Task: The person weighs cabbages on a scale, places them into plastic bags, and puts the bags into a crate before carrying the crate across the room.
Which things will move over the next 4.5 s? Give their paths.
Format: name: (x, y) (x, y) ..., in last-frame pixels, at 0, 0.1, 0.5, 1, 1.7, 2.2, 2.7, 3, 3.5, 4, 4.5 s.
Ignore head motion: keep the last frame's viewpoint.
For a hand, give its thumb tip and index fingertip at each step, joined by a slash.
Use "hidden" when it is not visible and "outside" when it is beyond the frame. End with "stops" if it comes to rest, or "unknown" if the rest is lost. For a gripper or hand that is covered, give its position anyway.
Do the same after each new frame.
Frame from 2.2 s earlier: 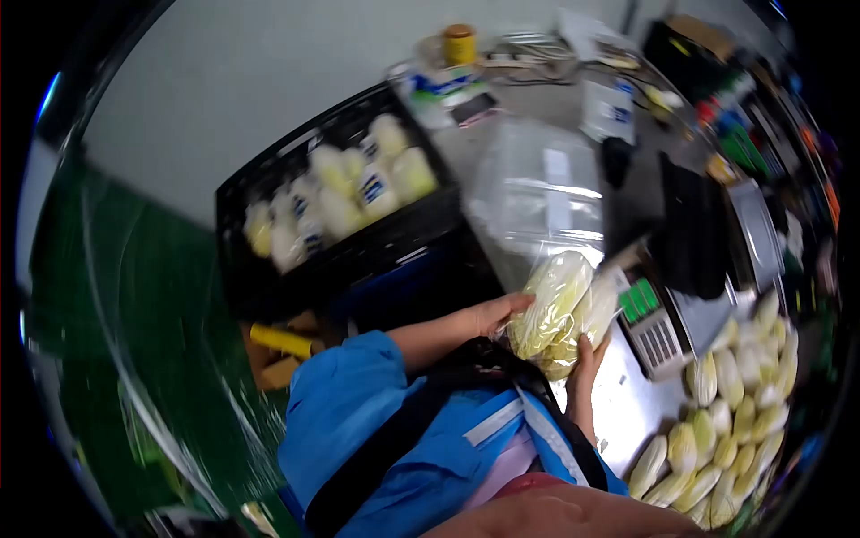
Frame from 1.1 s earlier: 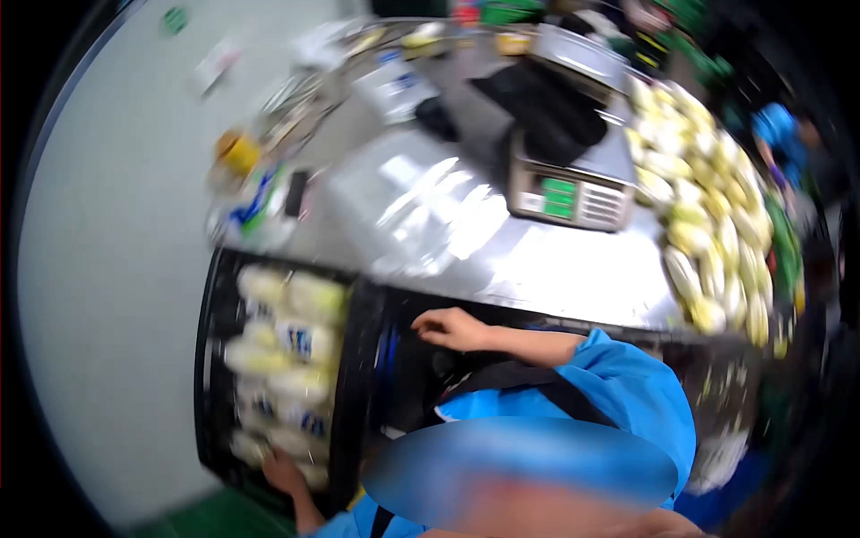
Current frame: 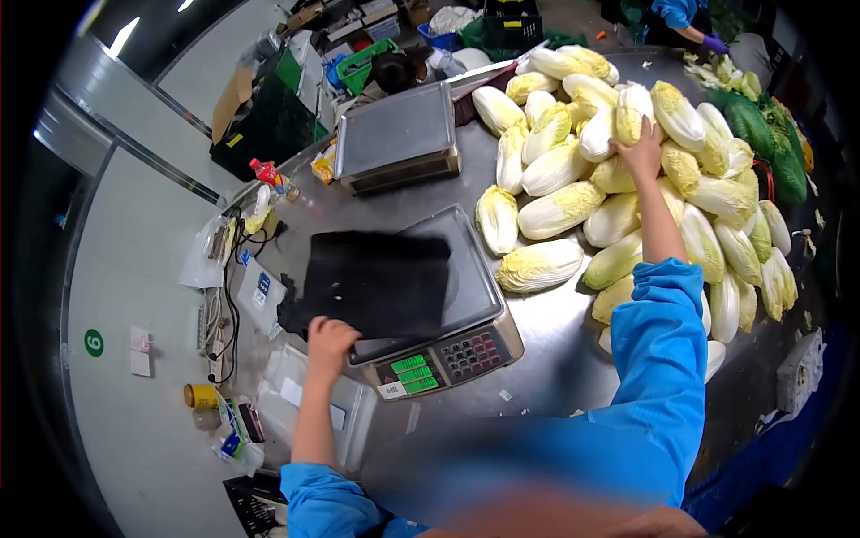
flexible black sheet: (376, 284) (403, 284) (439, 300) (451, 287) (455, 282) (458, 280) (451, 282) (432, 293) (422, 316) (495, 434) (458, 476)
crinkly yellow cabbage: (633, 114) (632, 116) (481, 244) (436, 311) (446, 312) (450, 314) (446, 322) (398, 336) (383, 345) (476, 481) outside
pale napa cabbage: (680, 116) (680, 116) (680, 116) (680, 116) (680, 116) (681, 120) (650, 192) (424, 274) (403, 299) (521, 439) (477, 493)
clear plastic bag with label: hidden hidden hidden hidden hidden hidden hidden (320, 412) (320, 412) (320, 412) (359, 430)
left hand: (351, 347)/(355, 334) (378, 354)/(383, 341) (408, 361)/(416, 352) (421, 340)/(421, 291) (418, 343)/(421, 297) (419, 345)/(420, 298) (418, 351)/(426, 305) (428, 356)/(425, 325) (409, 357)/(417, 350) (497, 464)/(495, 454) (365, 441)/(364, 438)
right hand: (614, 141)/(647, 116) (619, 142)/(649, 120) (523, 279)/(513, 241) (539, 235)/(539, 211) (547, 276)/(528, 246) (655, 179)/(670, 153) (676, 223)/(686, 196) (454, 277)/(450, 246) (389, 302)/(388, 269) (516, 470)/(533, 409) (473, 508)/(493, 472)

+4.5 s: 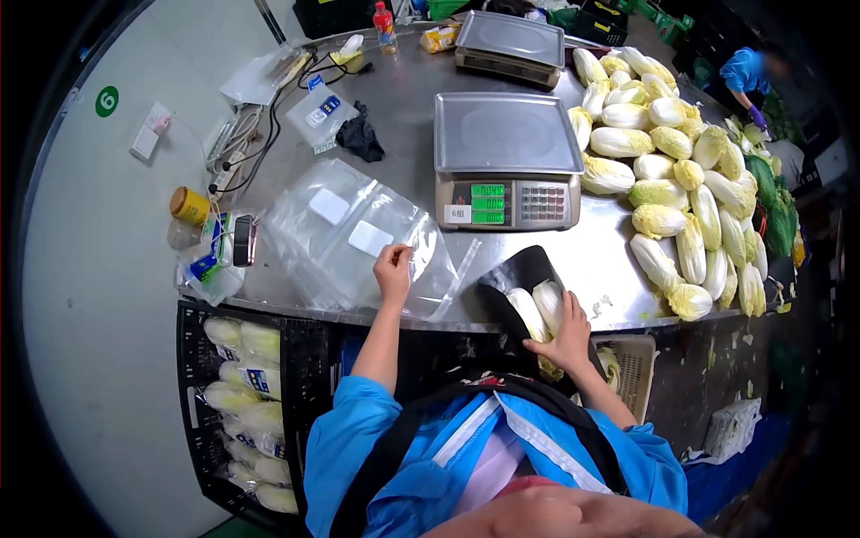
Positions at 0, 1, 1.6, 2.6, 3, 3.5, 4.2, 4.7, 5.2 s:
flexible black sheet: (527, 296) (454, 277) (437, 288) (459, 215) (540, 184) (515, 139) stops
crinkly yellow cabbage: (531, 323) (458, 306) (432, 324) (458, 238) (462, 268) (466, 297) (465, 303) stops
pale napa cabbage: (552, 309) (491, 322) (477, 351) (526, 245) (527, 276) (527, 306) (512, 330) (518, 326) (524, 312)
clear plastic bag with label: (396, 256) (446, 260) (441, 285) (466, 229) (467, 265) (487, 312) (487, 319) (488, 319) (491, 304)
left hand: (417, 254)/(414, 252) (420, 279)/(436, 276) (407, 322)/(425, 316) (395, 237)/(410, 252) (427, 239)/(444, 250) (456, 381)/(464, 378) (449, 365)/(458, 366) (460, 370)/(464, 353) (446, 300)/(435, 285)
right hand: (530, 342)/(568, 292) (444, 311)/(481, 268) (473, 320)/(484, 302) (547, 222)/(555, 213) (685, 227)/(696, 218) (512, 322)/(513, 314) (511, 428)/(512, 425) (535, 354)/(531, 338) (522, 295)/(533, 273)

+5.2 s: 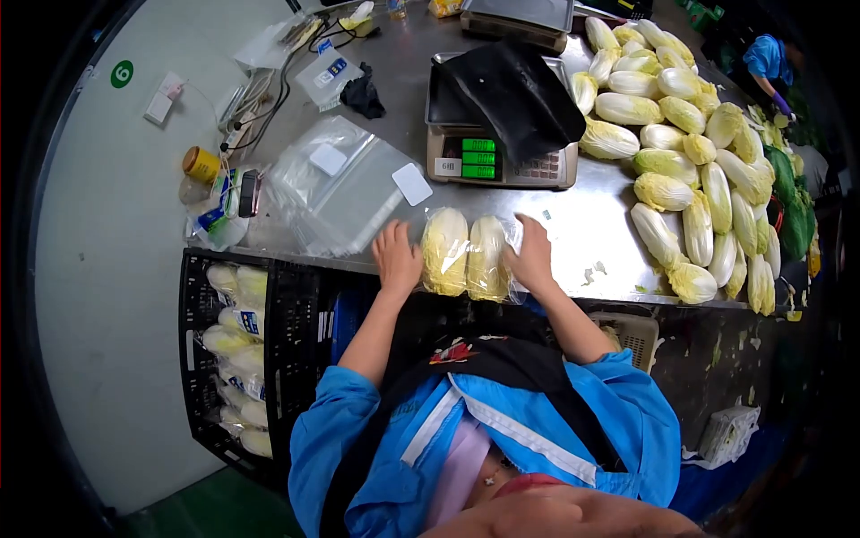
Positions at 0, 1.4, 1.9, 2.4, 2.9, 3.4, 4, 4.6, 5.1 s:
flexible black sheet: (513, 98) (513, 98) (513, 98) (549, 111) (557, 100) (558, 101) (549, 167) (530, 260) (457, 260)
clear plastic bag with label: (466, 253) hidden hidden hidden (218, 301) stops
large napa cabbage: hidden hidden (715, 141) (717, 143) (569, 92) (552, 95) hidden hidden (442, 245)
clear plastic bag with label: hidden hidden hidden hidden hidden hidden hidden (453, 250) (433, 232)
left hand: (424, 246)/(414, 232) (231, 265)/(229, 254) (453, 114)/(466, 92) (512, 127)/(516, 114) (528, 120)/(539, 118) (507, 194)/(508, 185) (533, 178)/(529, 190) (446, 228)/(448, 228) (405, 236)/(405, 233)
right hand: (500, 247)/(513, 226) (402, 273)/(405, 255) (625, 185)/(652, 178) (711, 154)/(722, 150) (604, 92)/(590, 103) (662, 70)/(659, 72) (558, 171)/(550, 122) (544, 297)/(556, 263) (461, 223)/(489, 222)

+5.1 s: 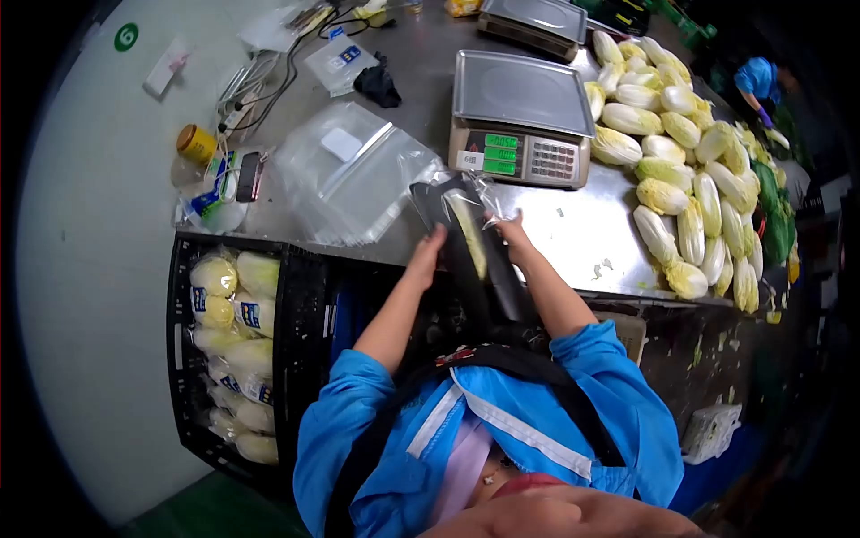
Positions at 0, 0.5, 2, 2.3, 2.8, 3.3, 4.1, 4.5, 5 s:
flexible black sheet: (473, 253) (459, 229) (495, 81) (495, 81) (495, 81) (495, 81) (495, 81) (495, 81) (524, 91)
large napa cabbage: (466, 235) (450, 194) (477, 229) (480, 231) (476, 240) (354, 259) (212, 374) hidden hidden
clear plastic bag with label: (460, 222) (438, 212) (472, 255) (471, 249) (475, 243) (349, 258) (213, 375) hidden hidden
left hand: (435, 224)/(429, 222) (417, 229)/(420, 247) (431, 336)/(438, 337) (451, 308)/(454, 291) (457, 230)/(447, 208) (312, 266)/(333, 238) (199, 316)/(184, 314) (476, 111)/(487, 73) (508, 108)/(512, 98)
right hand: (489, 214)/(510, 215) (518, 214)/(520, 228) (581, 363)/(575, 353) (530, 297)/(525, 282) (509, 257)/(520, 218) (411, 296)/(381, 247) (422, 267)/(419, 251) (622, 162)/(626, 153) (642, 120)/(637, 102)

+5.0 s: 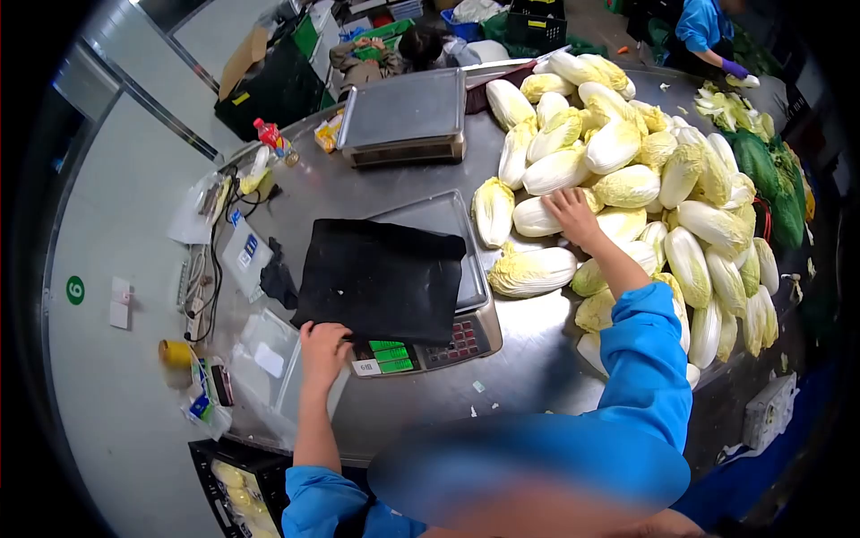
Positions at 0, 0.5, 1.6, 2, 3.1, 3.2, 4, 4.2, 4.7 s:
flexible black sheet: (382, 282) (427, 273) (396, 284) (409, 369) (392, 428) (390, 435) (325, 356) (354, 253) (410, 219)
long napa cabbage: (554, 213) (398, 273) (401, 292) (387, 334) (356, 433) (347, 436) (318, 440) (308, 441) (346, 458)
clear plastic bag with label: hidden hidden (283, 379) (283, 379) (330, 407) (333, 416) (291, 421) (309, 433) (348, 473)
left hand: (352, 346)/(349, 336) (400, 343)/(404, 336) (374, 370)/(365, 357) (361, 365)/(384, 351) (318, 438)/(321, 427) (331, 455)/(341, 445) (270, 447)/(282, 448) (289, 465)/(296, 465) (369, 515)/(376, 519)
right hand: (562, 218)/(547, 197) (410, 292)/(373, 269) (450, 214)/(465, 181) (382, 395)/(364, 328) (375, 433)/(397, 419) (377, 449)/(390, 445) (298, 501)/(289, 504) outside (378, 524)/(376, 519)

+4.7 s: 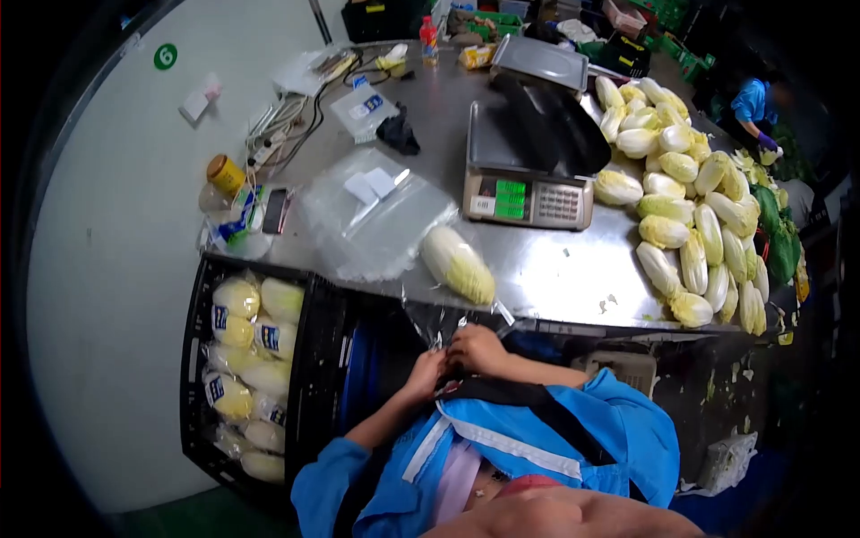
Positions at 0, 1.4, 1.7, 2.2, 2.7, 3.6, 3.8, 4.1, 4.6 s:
black plastic crate: (258, 377) (258, 377) (258, 377) (258, 377) (259, 388) (302, 477) (377, 519) outside (627, 520)
long napa cabbage: (457, 264) (456, 267) (405, 258) (217, 436) stops
clear plastic bag with label: (454, 280) (449, 266) (401, 268) (213, 435) stops
left hand: (447, 350)/(453, 356) (443, 280)/(437, 281) (387, 295)/(374, 282) (226, 427)/(207, 429) (234, 484)/(226, 492) outside outside (671, 520)/(671, 511) (684, 423)/(682, 414)
right hand: (456, 361)/(455, 354) (472, 300)/(483, 256) (440, 298)/(418, 260) (298, 386)/(282, 370) (261, 270)/(255, 256) (217, 347)/(217, 344) (245, 443)/(244, 439) outside outside

